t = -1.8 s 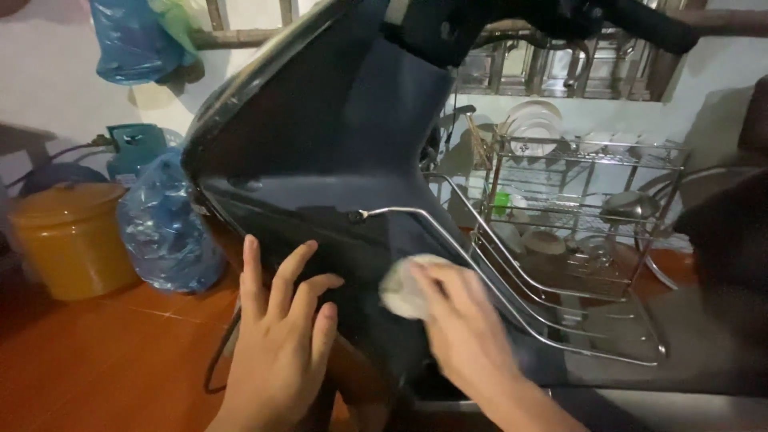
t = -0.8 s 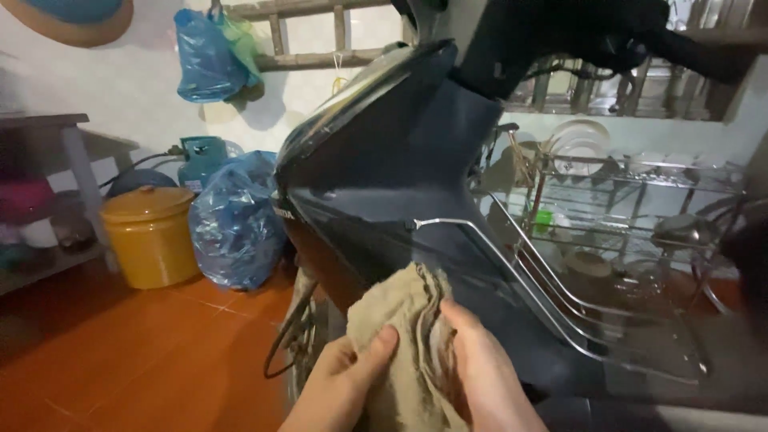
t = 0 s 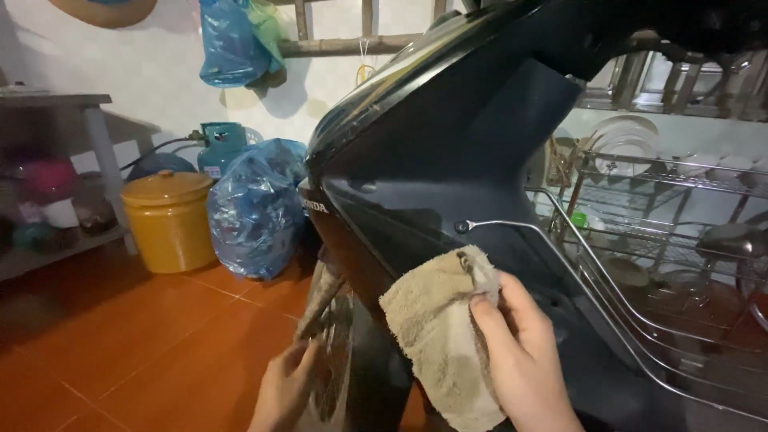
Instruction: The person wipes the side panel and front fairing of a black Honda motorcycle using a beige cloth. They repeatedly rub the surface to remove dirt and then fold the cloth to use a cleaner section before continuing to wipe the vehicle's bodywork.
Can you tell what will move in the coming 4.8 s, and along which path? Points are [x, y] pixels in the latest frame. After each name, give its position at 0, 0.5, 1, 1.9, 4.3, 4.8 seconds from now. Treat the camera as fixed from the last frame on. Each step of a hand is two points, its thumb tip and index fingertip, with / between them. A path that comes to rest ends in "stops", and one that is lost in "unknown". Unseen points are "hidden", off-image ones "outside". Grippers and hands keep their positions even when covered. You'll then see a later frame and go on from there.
beige cloth: [442, 330] [431, 323] [431, 324] [434, 344] [455, 341] [390, 281]
spoked motorcycle front wheel: [350, 360] [352, 348] [351, 356] [304, 336] hidden [176, 360]
left hand: [318, 338]/[329, 355] [311, 334]/[301, 344] [326, 331]/[329, 351] [400, 400]/[363, 369] unknown
right hand: [477, 297]/[461, 276] [470, 299]/[454, 283] [471, 306]/[461, 286] [470, 320]/[455, 310] [487, 337]/[461, 313] [407, 253]/[402, 241]

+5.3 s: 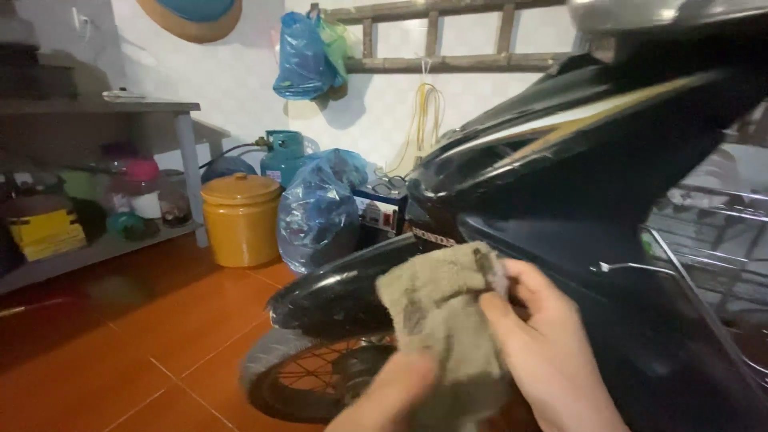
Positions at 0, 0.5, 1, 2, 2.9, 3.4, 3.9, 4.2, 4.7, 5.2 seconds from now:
beige cloth: [446, 318] [302, 280] [305, 289] [420, 327] [388, 257] [407, 272] [377, 276] [388, 277] [371, 280] [354, 273]
left hand: [466, 341]/[476, 298] [318, 279]/[328, 267] [324, 301]/[316, 263] [425, 356]/[438, 311] [386, 275]/[392, 243] [401, 286]/[412, 273] [388, 313]/[399, 264] [389, 294]/[379, 245] [398, 329]/[360, 252] [330, 228]/[349, 244]
right hand: [481, 296]/[466, 270] [520, 326]/[530, 250] [512, 355]/[530, 261] [527, 356]/[535, 266] [527, 368]/[527, 269] [534, 369]/[531, 268] [534, 369]/[530, 271] [539, 367]/[531, 273] [545, 373]/[535, 279] [533, 360]/[522, 272]

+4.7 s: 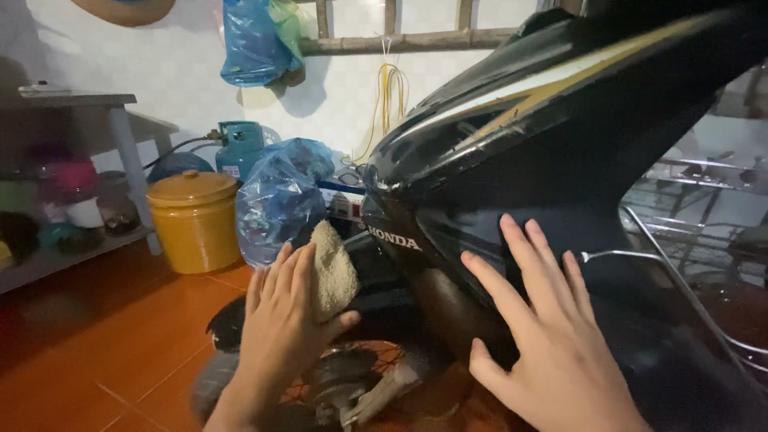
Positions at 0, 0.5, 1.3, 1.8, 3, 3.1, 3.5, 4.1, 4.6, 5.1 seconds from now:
beige cloth: [326, 274] [303, 267] [239, 245] [311, 284] [293, 273] [257, 289] [324, 265] [269, 290] [251, 297] [260, 288]
left hand: [356, 319]/[313, 247] [272, 224]/[299, 240] [226, 183]/[241, 209] [309, 262]/[299, 250] [286, 249]/[292, 257] [262, 252]/[276, 276] [325, 255]/[329, 229] [276, 270]/[283, 288] [260, 312]/[247, 282] [268, 255]/[280, 289]
right hand: [483, 344]/[467, 258] [473, 334]/[456, 253] [468, 335]/[454, 252] [466, 334]/[456, 251] [463, 334]/[456, 252] [461, 334]/[456, 251] [460, 336]/[454, 251] [464, 338]/[459, 250] stops

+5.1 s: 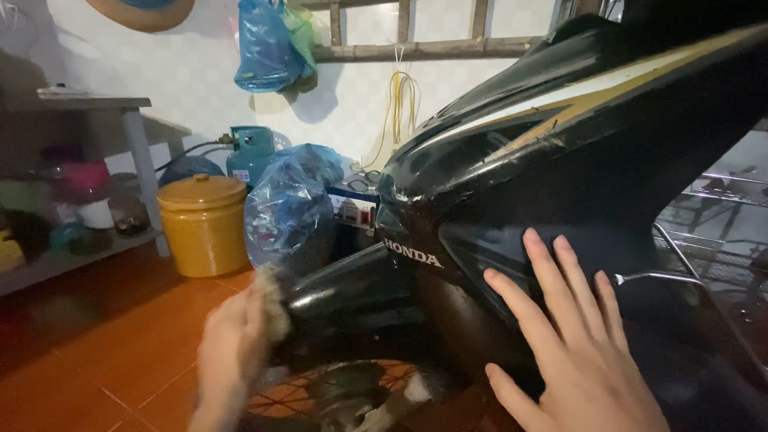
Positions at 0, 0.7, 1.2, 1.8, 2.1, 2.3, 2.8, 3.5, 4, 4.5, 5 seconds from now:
beige cloth: [269, 307] [275, 298] [282, 289] [304, 291] [376, 280] [297, 301] [297, 298] [292, 296] [334, 295] [292, 305] [294, 300]
left hand: [279, 272]/[290, 308] [283, 276]/[287, 302] [291, 291]/[302, 290] [328, 291]/[299, 260] [389, 313]/[382, 249] [305, 287]/[311, 289] [305, 263]/[314, 295] [362, 303]/[350, 255] [348, 293]/[323, 259] [298, 296]/[284, 277] [297, 280]/[306, 301]
right hand: [491, 374]/[488, 274] [492, 368]/[487, 272] [494, 369]/[493, 273] [498, 370]/[496, 272] [502, 370]/[501, 272] [499, 365]/[499, 269] [496, 364]/[501, 268] [500, 380]/[504, 274] stops

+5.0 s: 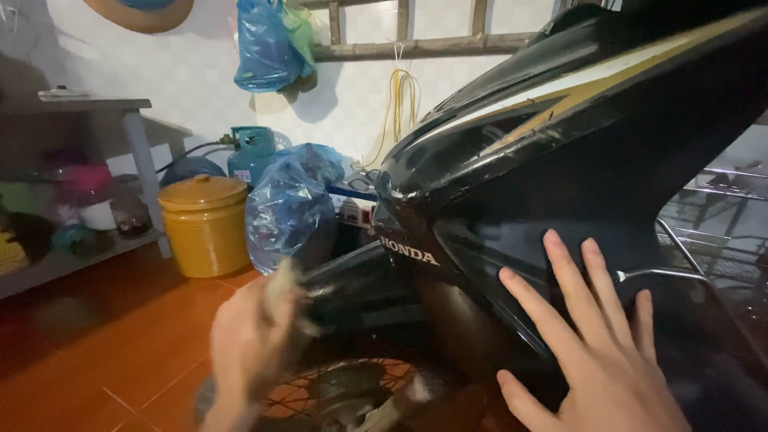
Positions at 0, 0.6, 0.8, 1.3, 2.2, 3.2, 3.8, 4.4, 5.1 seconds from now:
beige cloth: [286, 300] [277, 305] [237, 327] [308, 300] [267, 305] [369, 282] [315, 278] [307, 282] [328, 277]
left hand: [287, 279]/[298, 301] [292, 308]/[286, 291] [237, 314]/[228, 310] [311, 314]/[302, 263] [265, 276]/[283, 321] [403, 311]/[386, 258] [347, 286]/[313, 261] [323, 314]/[313, 268] [345, 297]/[330, 256]

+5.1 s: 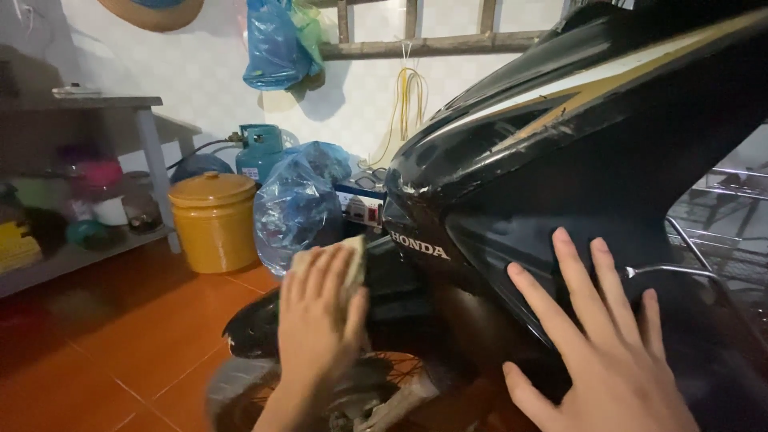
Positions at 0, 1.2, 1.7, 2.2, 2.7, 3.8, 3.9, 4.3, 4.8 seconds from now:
beige cloth: [342, 270] [337, 262] [277, 289] [273, 298] [310, 273] [289, 297] [251, 306] [355, 271] [374, 266]
left hand: [358, 291]/[344, 250] [342, 265]/[348, 243] [284, 273]/[300, 271] [276, 281]/[291, 273] [310, 306]/[319, 262] [287, 309]/[297, 261] [261, 314]/[256, 287] [354, 306]/[368, 251] [394, 297]/[396, 250]

